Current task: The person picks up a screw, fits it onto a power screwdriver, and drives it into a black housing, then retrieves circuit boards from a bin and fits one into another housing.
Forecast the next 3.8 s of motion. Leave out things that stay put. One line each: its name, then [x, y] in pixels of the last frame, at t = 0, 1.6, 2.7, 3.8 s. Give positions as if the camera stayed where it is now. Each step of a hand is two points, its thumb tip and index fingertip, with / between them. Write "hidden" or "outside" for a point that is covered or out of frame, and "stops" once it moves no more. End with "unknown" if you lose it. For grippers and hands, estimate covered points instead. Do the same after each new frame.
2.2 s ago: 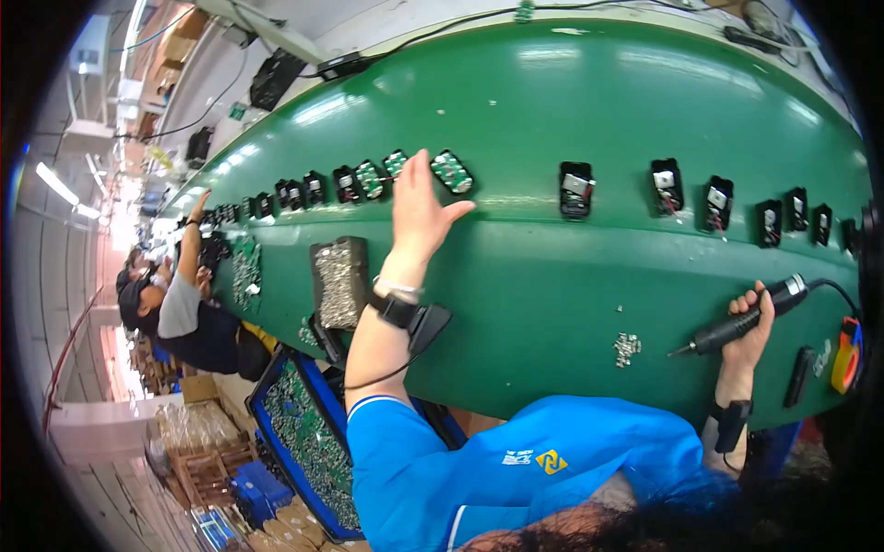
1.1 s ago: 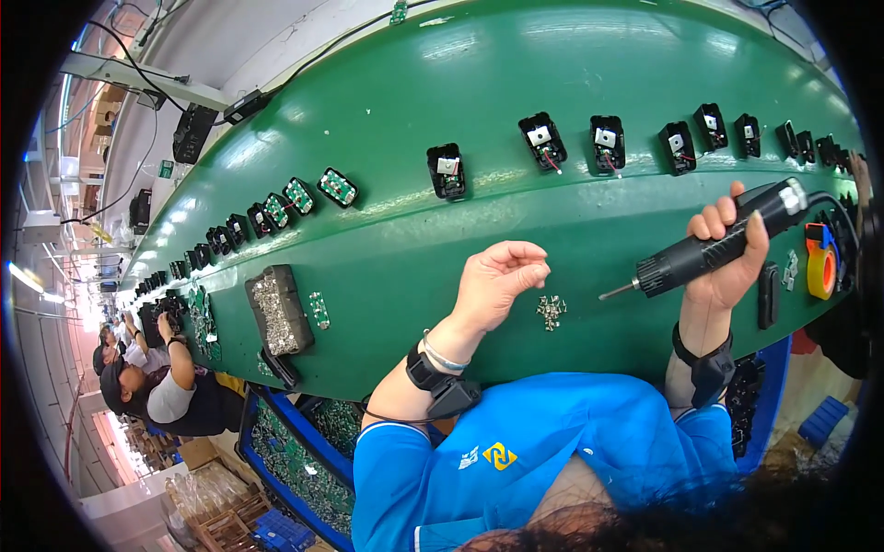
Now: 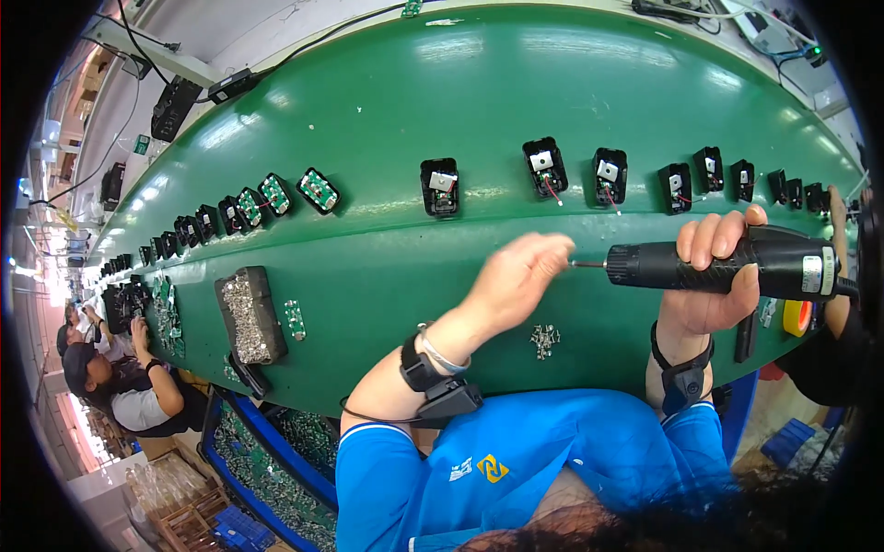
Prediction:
black power screwdriver: [718, 262] hidden [683, 230] [721, 262]
left hand: [563, 252]/[559, 245] [549, 202]/[526, 122] [533, 262]/[546, 229] [572, 272]/[579, 249]

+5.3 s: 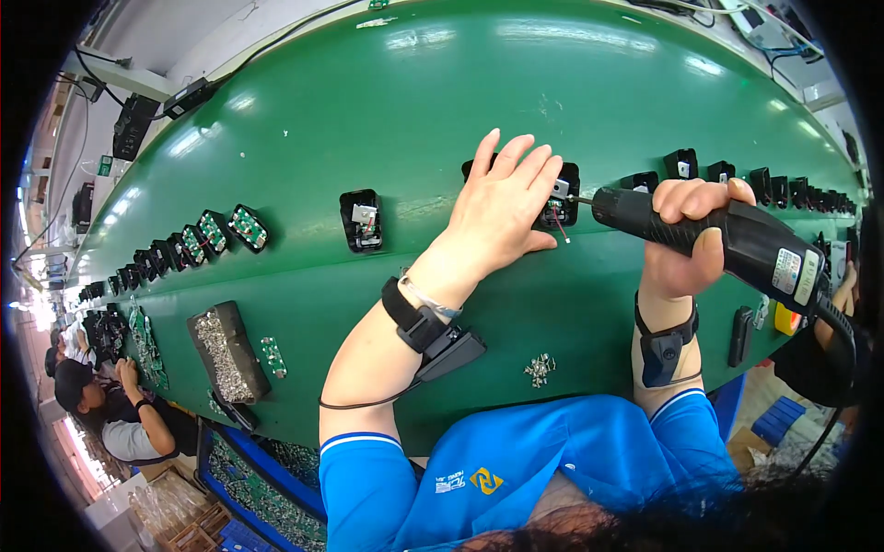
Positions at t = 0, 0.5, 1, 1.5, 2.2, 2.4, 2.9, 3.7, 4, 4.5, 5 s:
black power screwdriver: [711, 235] [679, 212] [651, 207] [680, 196] [711, 321] [723, 321] [747, 331] [746, 329] [745, 308] [728, 256] [704, 240]
small silver screw: hidden hidden hidden hidden hidden hidden [605, 297] [611, 285] [612, 270] [624, 215] hidden
left hand: [546, 235]/[557, 163] [548, 229]/[558, 164] [541, 228]/[550, 168] [537, 218]/[542, 164] [540, 342]/[539, 339] [546, 320]/[541, 317] [595, 297]/[601, 280] [603, 281]/[613, 276] [608, 267]/[619, 262] [595, 244]/[600, 185] [595, 242]/[596, 179]
right hand: [718, 248]/[737, 179] [681, 222]/[700, 155] [637, 217]/[656, 166] [662, 187]/[685, 127] [718, 330]/[730, 273] [735, 330]/[746, 272] [772, 357]/[788, 284] [761, 363]/[780, 292] [764, 336]/[781, 269] [734, 268]/[754, 216] [706, 249]/[728, 199]

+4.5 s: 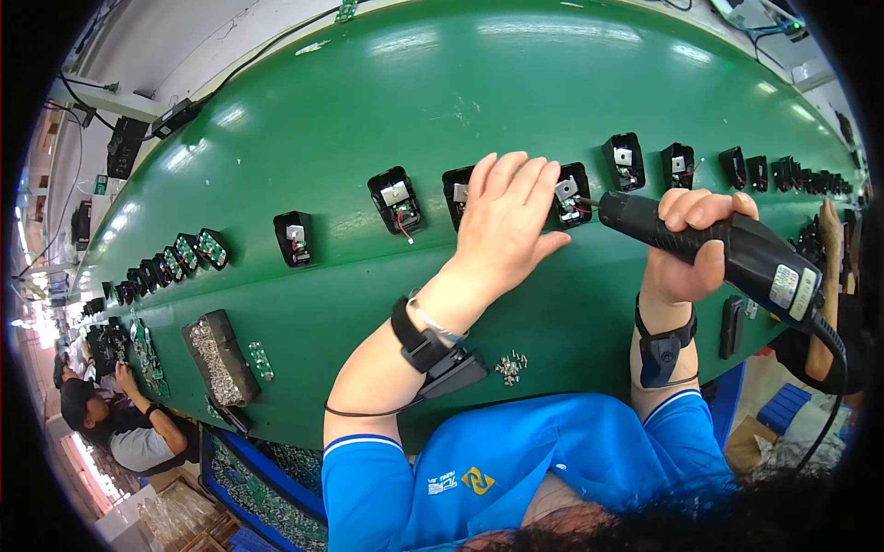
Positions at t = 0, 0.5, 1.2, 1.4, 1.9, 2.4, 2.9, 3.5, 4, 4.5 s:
black power screwdriver: [711, 243] [680, 225] [662, 232] [659, 236] [721, 261] [717, 322] [727, 320] [749, 336] [752, 338] [751, 292]
small silver screw: hidden hidden hidden hidden hidden hidden hidden [575, 303] [592, 304] [625, 256]
left hand: [559, 236]/[556, 169] [562, 234]/[556, 163] [557, 234]/[548, 168] [555, 235]/[550, 172] [554, 245]/[561, 193] [510, 343]/[519, 336] [525, 343]/[533, 329] [565, 304]/[573, 295] [586, 299]/[593, 301] [593, 241]/[597, 231]
right hand: [718, 257]/[742, 191] [681, 236]/[707, 172] [652, 251]/[679, 191] [640, 251]/[666, 195] [745, 285]/[775, 206] [725, 342]/[740, 278] [739, 336]/[752, 270] [776, 372]/[795, 288] [772, 372]/[788, 290] [780, 318]/[791, 246]

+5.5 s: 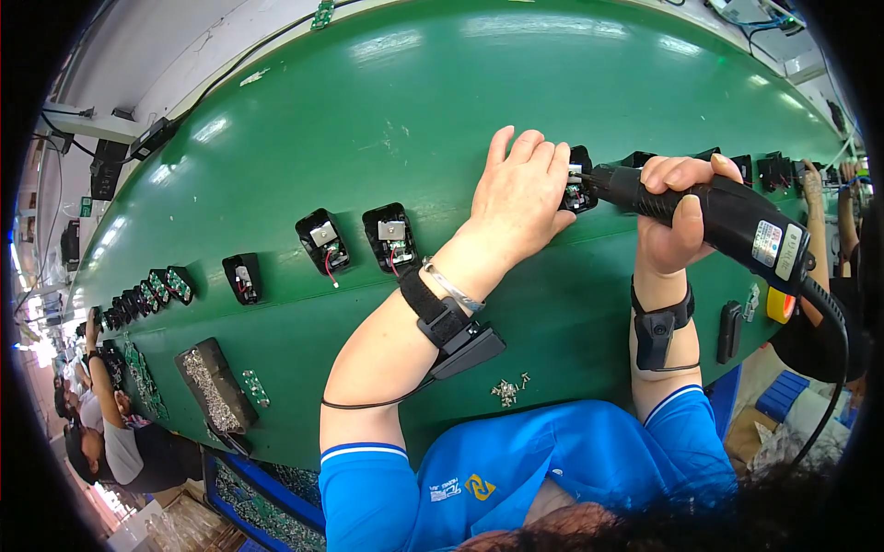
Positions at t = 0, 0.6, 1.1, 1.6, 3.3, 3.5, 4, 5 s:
black power screwdriver: hidden [681, 207] [720, 227] [723, 333] [740, 220] [740, 214] [735, 215] [761, 277]
left hand: [565, 208]/[563, 147] [556, 209]/[556, 158] [555, 199]/[557, 151] [517, 362]/[528, 356] [610, 215]/[618, 146] [614, 212]/[623, 148] [610, 214]/[620, 157] [595, 281]/[606, 247]

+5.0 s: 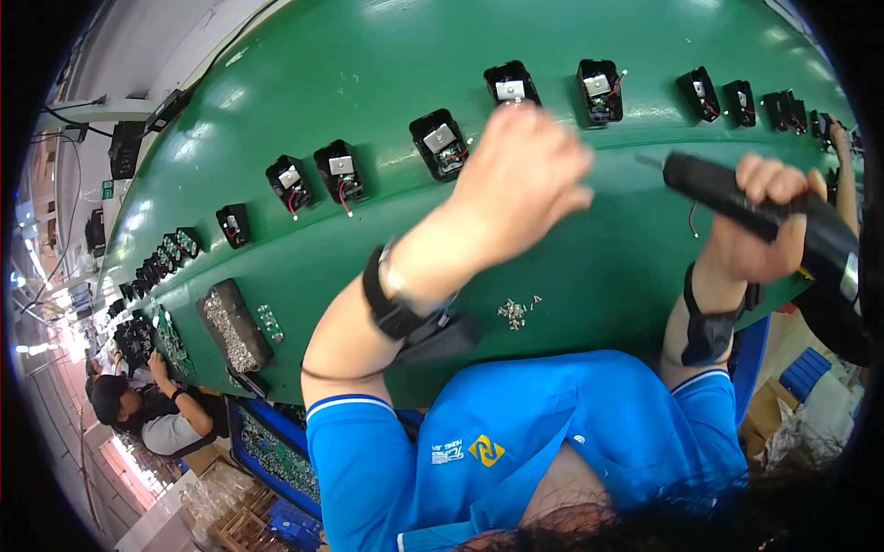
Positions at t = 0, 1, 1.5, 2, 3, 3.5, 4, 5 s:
black power screwdriver: [767, 214] [777, 291] [781, 296] [831, 230] [800, 130] [796, 125] [789, 121] [717, 215]
small silver screw: hidden [611, 245] [615, 242] [738, 147] hidden hidden hidden hidden
left hand: [568, 208]/[577, 168] [594, 233]/[602, 239] [612, 229]/[617, 240] [645, 173]/[639, 133] [695, 125]/[687, 67] [694, 124]/[689, 68] [687, 122]/[686, 70] [560, 302]/[547, 265]
right hand: [790, 225]/[801, 164] [813, 329]/[829, 249] [807, 344]/[829, 257] [842, 242]/[856, 200] [782, 107]/[797, 92] [776, 102]/[792, 89] [760, 92]/[777, 83] [712, 191]/[713, 184]

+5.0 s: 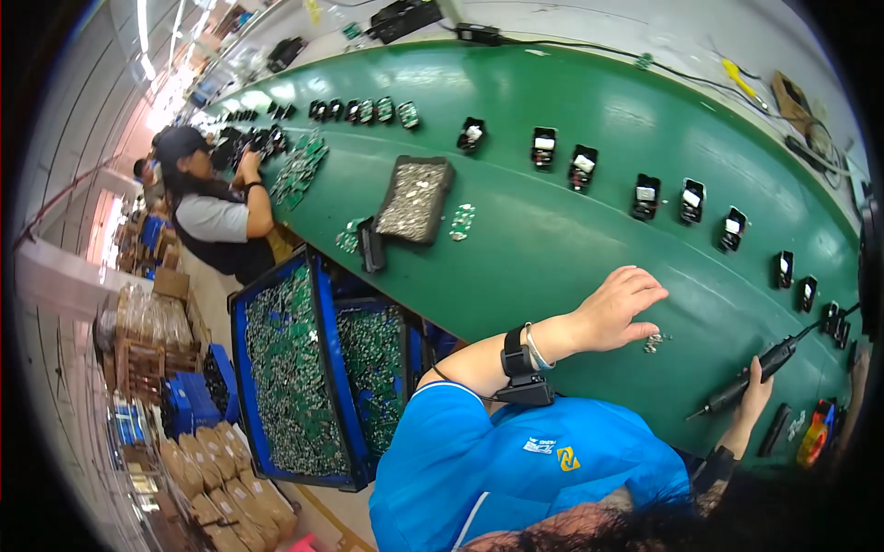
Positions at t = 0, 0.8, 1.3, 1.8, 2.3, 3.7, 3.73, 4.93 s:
black power screwdriver: [753, 375] [770, 344] [760, 326] [767, 336] [763, 349] stops
handful of green circuit boards: hidden hidden hidden hidden [387, 318] [390, 339] [389, 341] [576, 257]
left hand: [652, 333]/[665, 294] [498, 311]/[491, 290] [414, 364]/[382, 352] [394, 327]/[365, 348] [400, 321]/[369, 332] [375, 334]/[368, 325] [375, 334]/[368, 325] [564, 269]/[559, 209]
right hand: [757, 359]/[758, 359] [768, 328]/[793, 323] [784, 312]/[805, 310] [785, 302]/[800, 292] [782, 319]/[797, 305] [784, 296]/[792, 279] [783, 294]/[791, 278] [622, 265]/[624, 246]

